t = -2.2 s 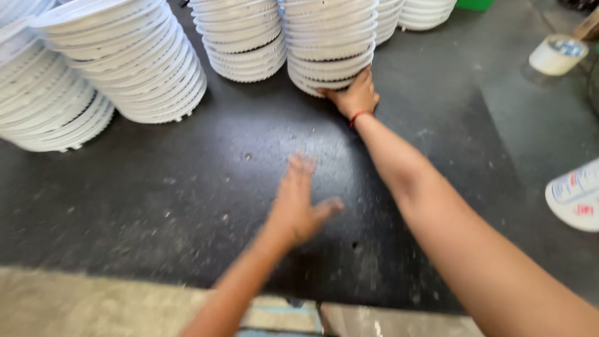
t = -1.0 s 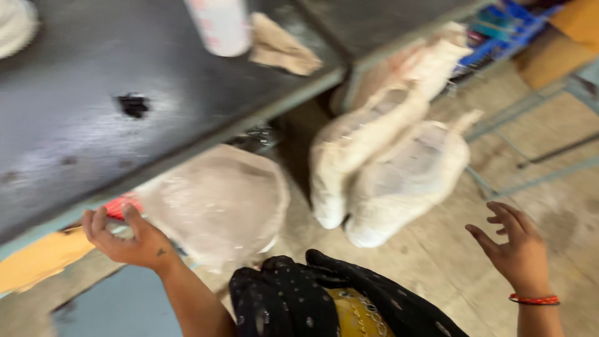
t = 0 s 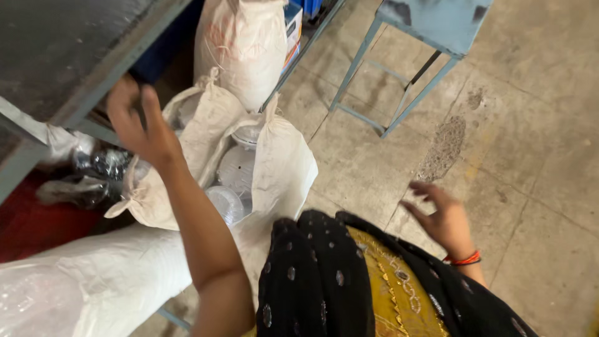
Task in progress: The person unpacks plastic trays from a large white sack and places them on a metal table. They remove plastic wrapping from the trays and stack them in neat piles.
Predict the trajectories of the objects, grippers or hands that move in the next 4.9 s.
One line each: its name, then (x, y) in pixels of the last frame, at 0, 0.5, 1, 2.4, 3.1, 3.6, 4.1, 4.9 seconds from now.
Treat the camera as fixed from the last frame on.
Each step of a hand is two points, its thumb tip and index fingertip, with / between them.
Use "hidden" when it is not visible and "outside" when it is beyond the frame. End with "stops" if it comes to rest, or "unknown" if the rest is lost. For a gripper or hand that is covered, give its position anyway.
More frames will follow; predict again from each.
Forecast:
blue metal stool: (423, 42) (423, 42) (432, 13) hidden hidden outside outside hidden
left hand: (149, 92)/(131, 86) outside (147, 14)/(133, 11) (168, 7)/(146, 6) (176, 12)/(154, 10) (179, 37)/(160, 34) (187, 38)/(169, 43) outside
right hand: (404, 206)/(413, 186) (367, 65)/(367, 56) (371, 71)/(373, 68) (302, 43)/(300, 46) (269, 44)/(269, 48) (306, 20)/(312, 39) unknown

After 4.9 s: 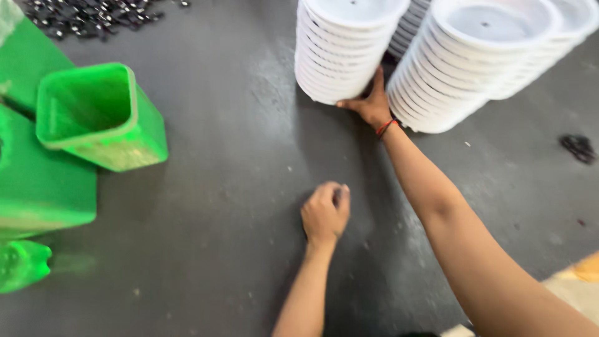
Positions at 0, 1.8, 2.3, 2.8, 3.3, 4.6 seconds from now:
stack of white plastic trays: (342, 49) (205, 10) stops
stack of white plastic trays: (407, 30) (339, 26) (321, 14) outside stops
stack of white plastic trays: (463, 66) (463, 66) (463, 66) (463, 66) (455, 79) (362, 15)
stack of white plastic trays: hidden (397, 33) (397, 33) (397, 33) (397, 33) (414, 37)
left hand: (345, 185)/(339, 189) (372, 210)/(362, 207) (373, 220)/(363, 218) (366, 213)/(357, 213) (362, 207)/(355, 210) (360, 212)/(354, 217)
right hand: (338, 105)/(378, 62) outside unknown

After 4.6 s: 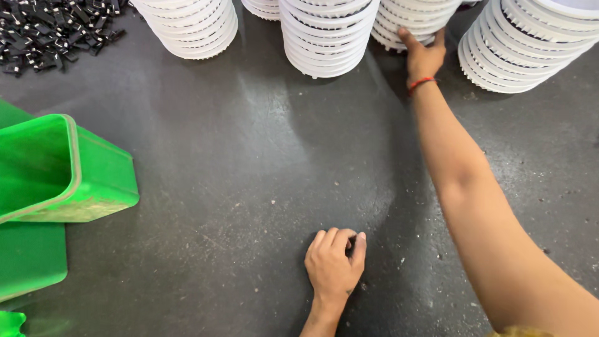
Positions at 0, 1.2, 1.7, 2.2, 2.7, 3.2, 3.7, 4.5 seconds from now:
stack of white plastic trays: (412, 21) outside stops
stack of white plastic trays: (529, 45) (545, 25) (439, 81) (290, 84) (238, 47) (242, 63) stops
left hand: (361, 235)/(354, 240) (349, 244)/(341, 247) (352, 233)/(346, 239) (352, 229)/(347, 234) (357, 231)/(349, 236) (358, 219)/(346, 228) (353, 249)/(349, 242) (370, 251)/(365, 231)
right hand: (396, 20)/(438, 5) outside (482, 79)/(457, 71) (335, 101)/(325, 89) (288, 53)/(282, 44) (492, 235)/(455, 222) outside outside

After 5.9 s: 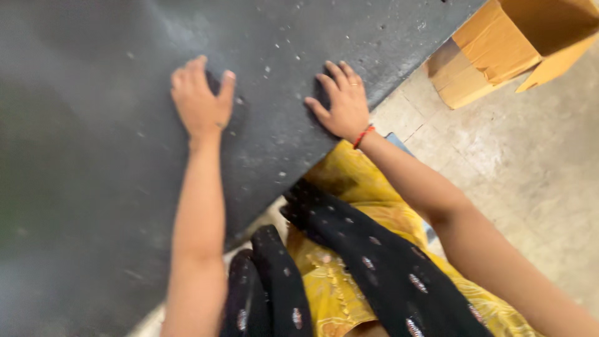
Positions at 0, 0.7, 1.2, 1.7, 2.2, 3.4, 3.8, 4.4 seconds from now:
white sack with orange print: hidden hidden hidden (280, 193) hidden hidden hidden (246, 224)
left hand: (229, 76)/(204, 60) (165, 159)/(164, 160) unknown
right hand: (308, 102)/(319, 75) (310, 80)/(312, 71) (317, 72)/(319, 67) (323, 73)/(323, 67) (373, 100)/(349, 69) unknown

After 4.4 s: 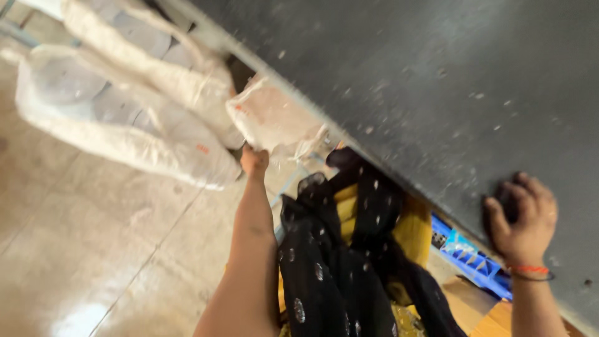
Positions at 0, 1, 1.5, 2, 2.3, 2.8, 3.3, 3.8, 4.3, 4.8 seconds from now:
white sack with orange print: (276, 120) (267, 143) (256, 150) (259, 146) (263, 155) (263, 146) (260, 134) (261, 156) (251, 154) (232, 161)
left hand: (264, 147)/(252, 140) (239, 169)/(210, 153) (177, 165)/(171, 171) (178, 161)/(170, 166) (186, 164)/(180, 164) (248, 87)/(241, 91) (206, 41)/(195, 40) (207, 130)/(199, 106) (195, 111)/(189, 94) (150, 94)/(154, 77)
right hand: (490, 199)/(507, 190) (322, 141)/(339, 132) (310, 140)/(315, 136) (334, 145)/(344, 149) (344, 148)/(353, 154) (302, 196)/(304, 179) (293, 182)/(283, 173) (286, 200)/(279, 193) (283, 214)/(281, 205) (219, 264)/(221, 255)

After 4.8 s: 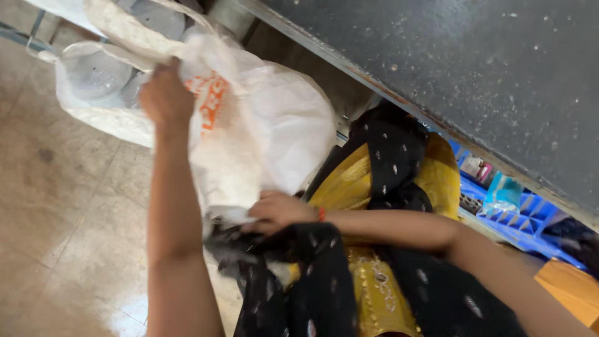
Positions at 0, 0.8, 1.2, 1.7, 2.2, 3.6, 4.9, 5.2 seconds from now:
white sack with orange print: (257, 131) (276, 145) (261, 149) (272, 146) (249, 169) (273, 142) stops
round translucent plastic tray: (143, 93) (143, 93) (143, 93) (143, 93) (143, 93) (143, 93) (158, 112) (153, 103)
left hand: (173, 79)/(175, 62) (244, 138)/(218, 118) (165, 114)/(155, 109) (242, 178)/(194, 180) (206, 236)/(192, 230) (175, 117)/(162, 112) (161, 122)/(127, 100) (152, 113)/(127, 75)
right hand: (256, 234)/(257, 226) (299, 172)/(296, 148) (353, 110)/(357, 84) (360, 98)/(373, 51) (358, 97)/(364, 51) (370, 92)/(378, 57) (370, 100)/(383, 71) (368, 98)/(381, 70)

